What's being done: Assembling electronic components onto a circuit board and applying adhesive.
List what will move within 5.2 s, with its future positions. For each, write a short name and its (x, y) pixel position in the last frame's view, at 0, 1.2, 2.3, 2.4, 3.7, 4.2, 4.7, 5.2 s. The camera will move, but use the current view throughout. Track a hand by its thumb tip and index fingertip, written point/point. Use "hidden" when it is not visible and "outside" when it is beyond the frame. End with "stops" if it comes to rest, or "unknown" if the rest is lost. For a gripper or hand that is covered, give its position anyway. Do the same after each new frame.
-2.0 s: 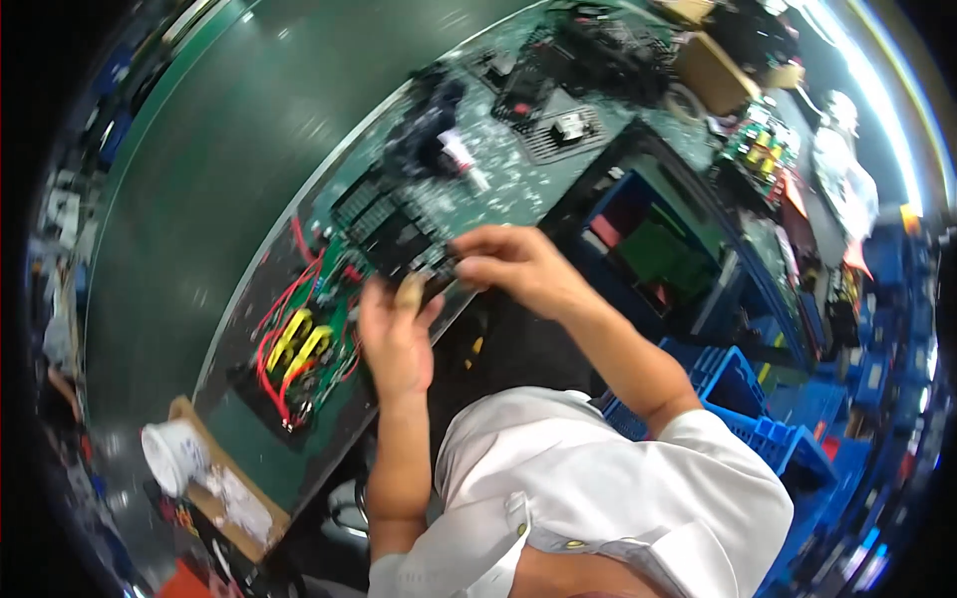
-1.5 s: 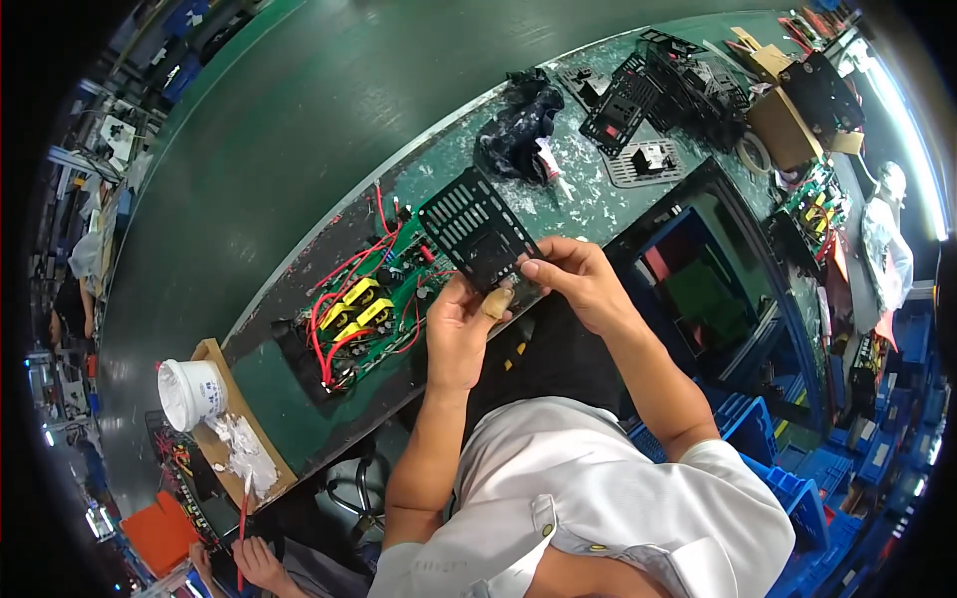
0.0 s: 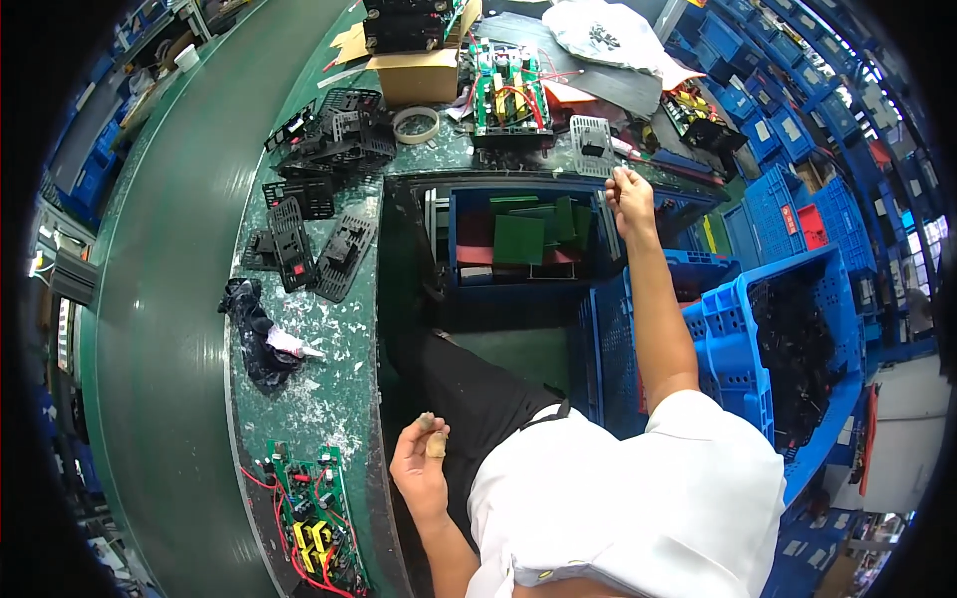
black slotted end panel: (592, 147) (559, 43) (267, 327) (271, 337) (278, 451) (277, 433) (288, 413) (288, 418)
right hand: (617, 168)/(614, 173) (580, 53)/(591, 59) (279, 307)/(278, 312) (285, 318)/(285, 324) (270, 430)/(261, 457) (273, 433)/(264, 432) (281, 414)/(271, 413) (281, 419)/(273, 420)

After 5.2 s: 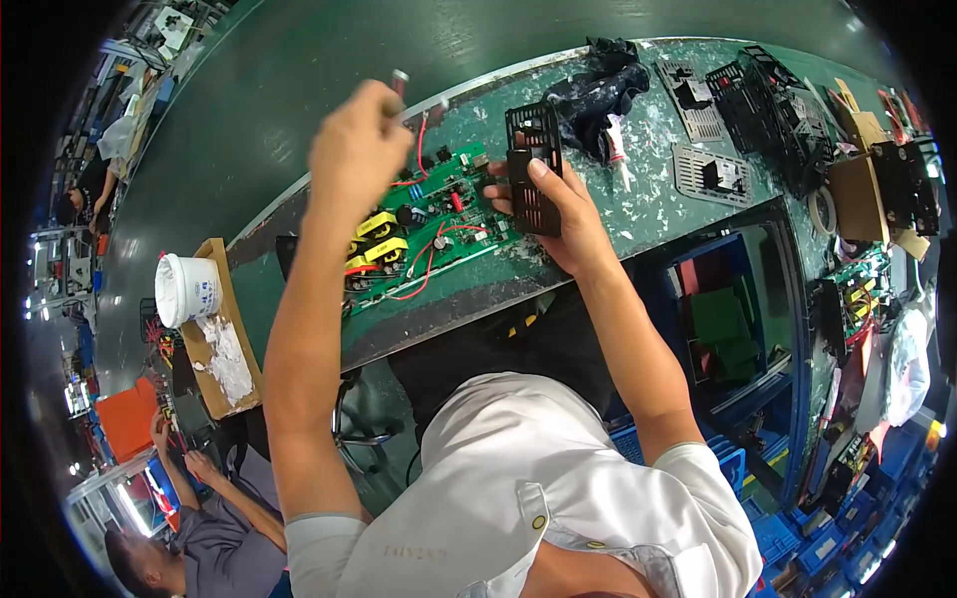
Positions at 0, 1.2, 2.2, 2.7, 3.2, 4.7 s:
black slotted end panel: (534, 167) (509, 142) (507, 143) (510, 143) (508, 142) (495, 136)
thin red wires with white connectors: (419, 149) (349, 167) (382, 189) (366, 185) (378, 174) (313, 170)
left hand: (397, 125)/(390, 108) (471, 147)/(472, 130) (364, 205)/(360, 196) (351, 190)/(359, 183) (371, 164)/(367, 148) (482, 177)/(474, 171)
right hand: (537, 161)/(515, 146) (493, 141)/(487, 131) (493, 148)/(501, 130) (495, 149)/(496, 130) (496, 147)/(495, 130) (490, 157)/(496, 126)

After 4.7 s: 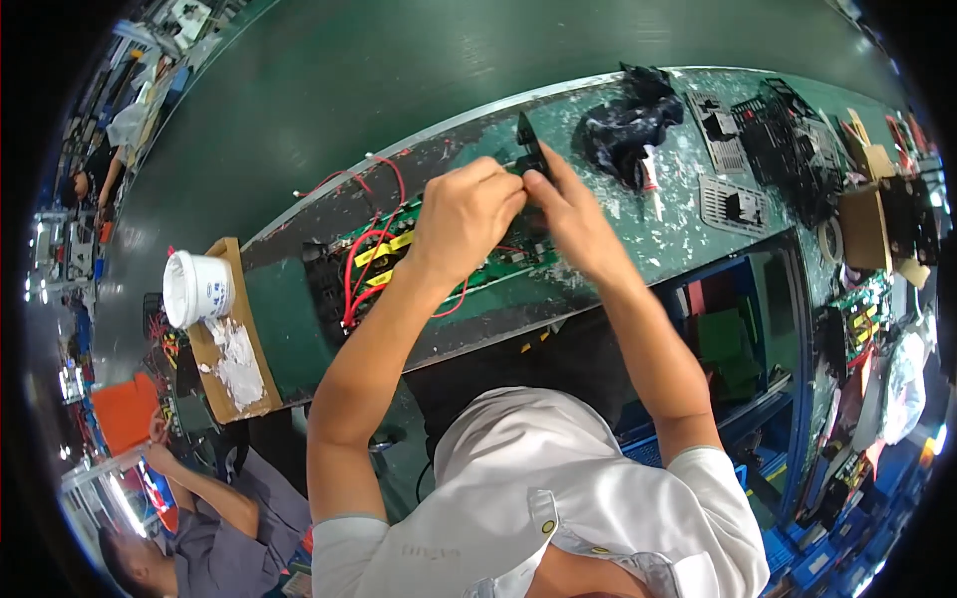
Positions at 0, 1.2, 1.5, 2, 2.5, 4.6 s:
black slotted end panel: (532, 154) (556, 143) (548, 158) (554, 160) (554, 160) hidden
left hand: (523, 197)/(516, 190) (408, 213)/(410, 175) (335, 197)/(329, 165) (446, 300)/(458, 273) (554, 245)/(568, 212) (504, 180)/(505, 165)
right hand: (530, 176)/(533, 145) (550, 164)/(555, 142) (566, 194)/(566, 151) (537, 236)/(530, 224) (567, 252)/(559, 233) unknown

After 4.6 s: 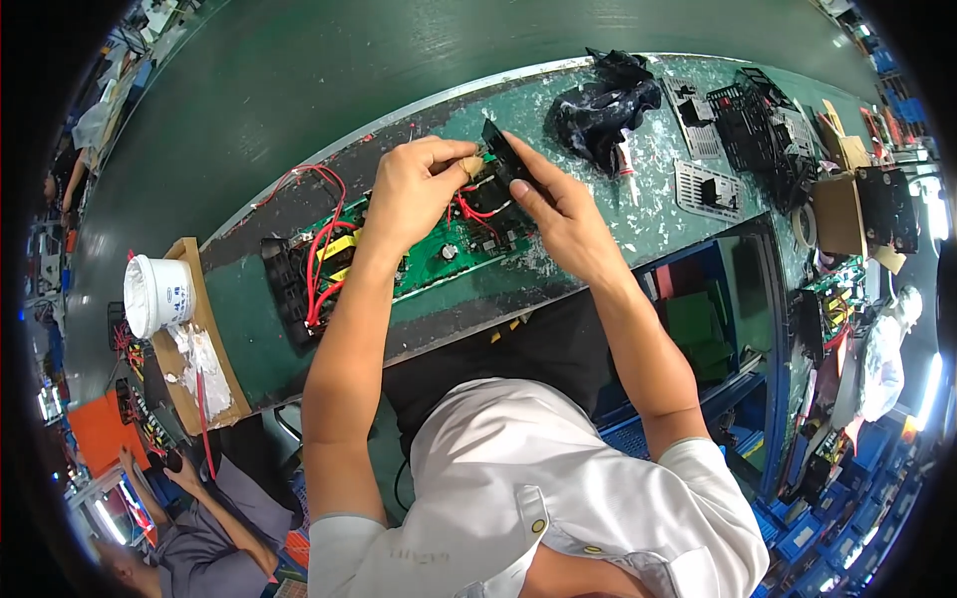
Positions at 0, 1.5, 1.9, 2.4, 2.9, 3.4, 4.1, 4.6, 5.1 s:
black slotted end panel: hidden (507, 158) (508, 152) (508, 163) (506, 168) (526, 175) (525, 164) (524, 156) (528, 155)
thin red wires with white connectors: (323, 176) (323, 176) (323, 176) (323, 176) (323, 176) (355, 182) (423, 196) (381, 179) (406, 281)
left hand: (471, 166)/(472, 151) (492, 208)/(496, 182) (492, 198)/(494, 175) (472, 165)/(473, 152) (481, 163)/(481, 153) (398, 171)/(369, 130) (411, 233)/(419, 214) (392, 224)/(387, 198) (374, 273)/(344, 223)

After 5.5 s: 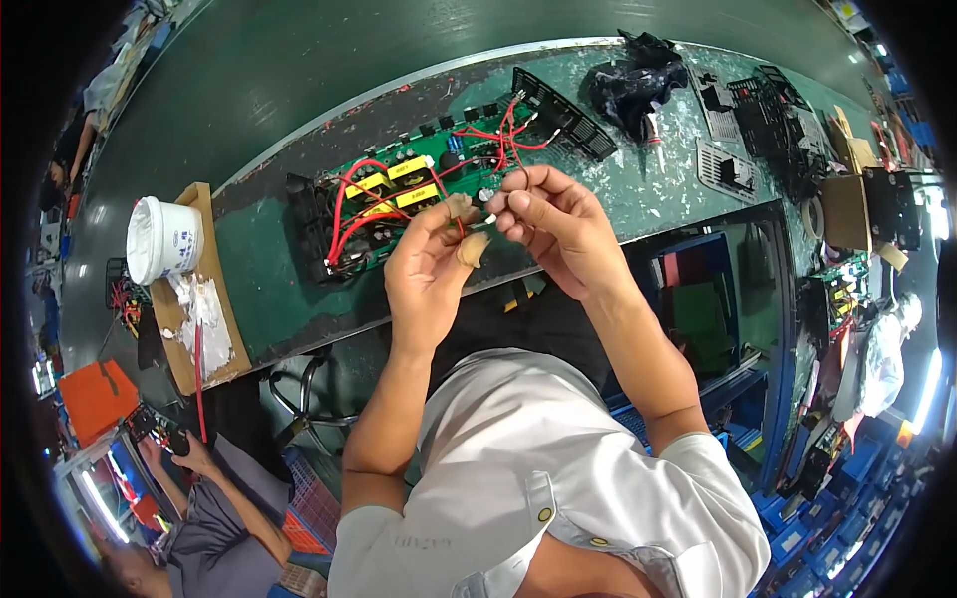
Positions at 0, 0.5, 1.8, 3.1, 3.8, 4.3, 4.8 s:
thin red wires with white connectors: (464, 214) (486, 210) (473, 206) (498, 201) (512, 160) stops
left hand: (485, 245)/(458, 194) (489, 246)/(477, 226) (490, 249)/(488, 228) (488, 253)/(474, 216) (503, 247)/(495, 225) stops
right hand: (520, 194)/(507, 182) (501, 232)/(498, 229) (537, 194)/(553, 193) (506, 244)/(503, 244) (540, 191)/(555, 189) (544, 193)/(561, 190) (544, 194)/(563, 193)

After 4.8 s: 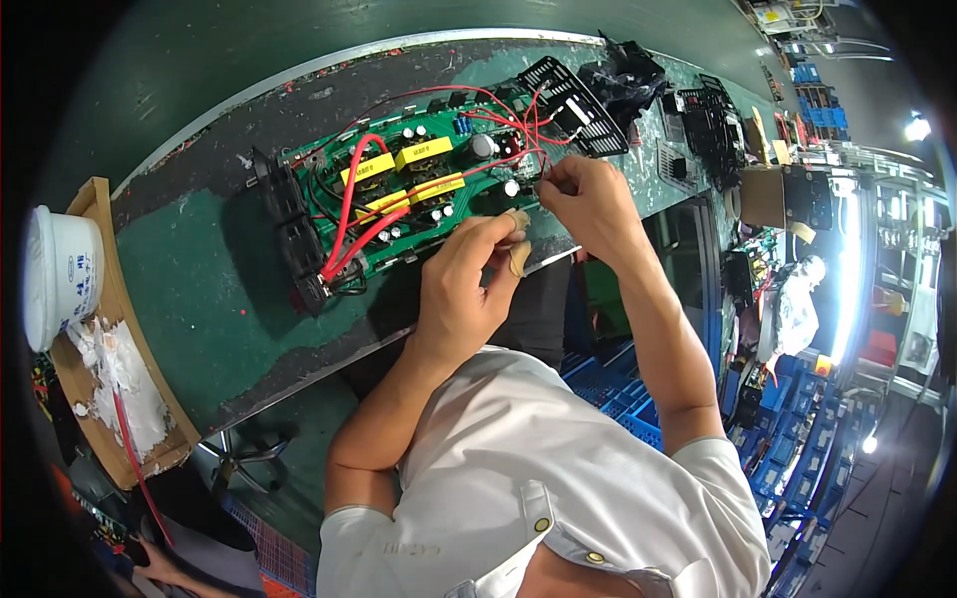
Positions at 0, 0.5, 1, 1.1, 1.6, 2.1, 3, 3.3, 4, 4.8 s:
white and pink glue tube: hidden hidden hidden hidden hidden hidden (588, 118) (621, 133) (578, 194) (560, 196)
dark stained rag: (625, 78) (625, 78) (625, 78) (625, 78) (625, 78) (625, 78) (594, 75) (648, 95) (627, 192) (616, 194)
left hand: (523, 251)/(518, 221) (522, 253)/(517, 221) (517, 250)/(510, 222) (513, 252)/(506, 223) (511, 247)/(505, 220) (506, 248)/(500, 220) (621, 162)/(624, 128) (645, 100)/(635, 81) (529, 191)/(550, 169) (506, 175)/(524, 162)
right hand: (541, 186)/(553, 185) (544, 187)/(551, 184) (541, 184)/(544, 182) (542, 186)/(545, 180) (537, 186)/(543, 184) (532, 186)/(541, 182) (593, 99)/(599, 95) (645, 113)/(640, 118) (592, 196)/(582, 187) (580, 207)/(573, 194)

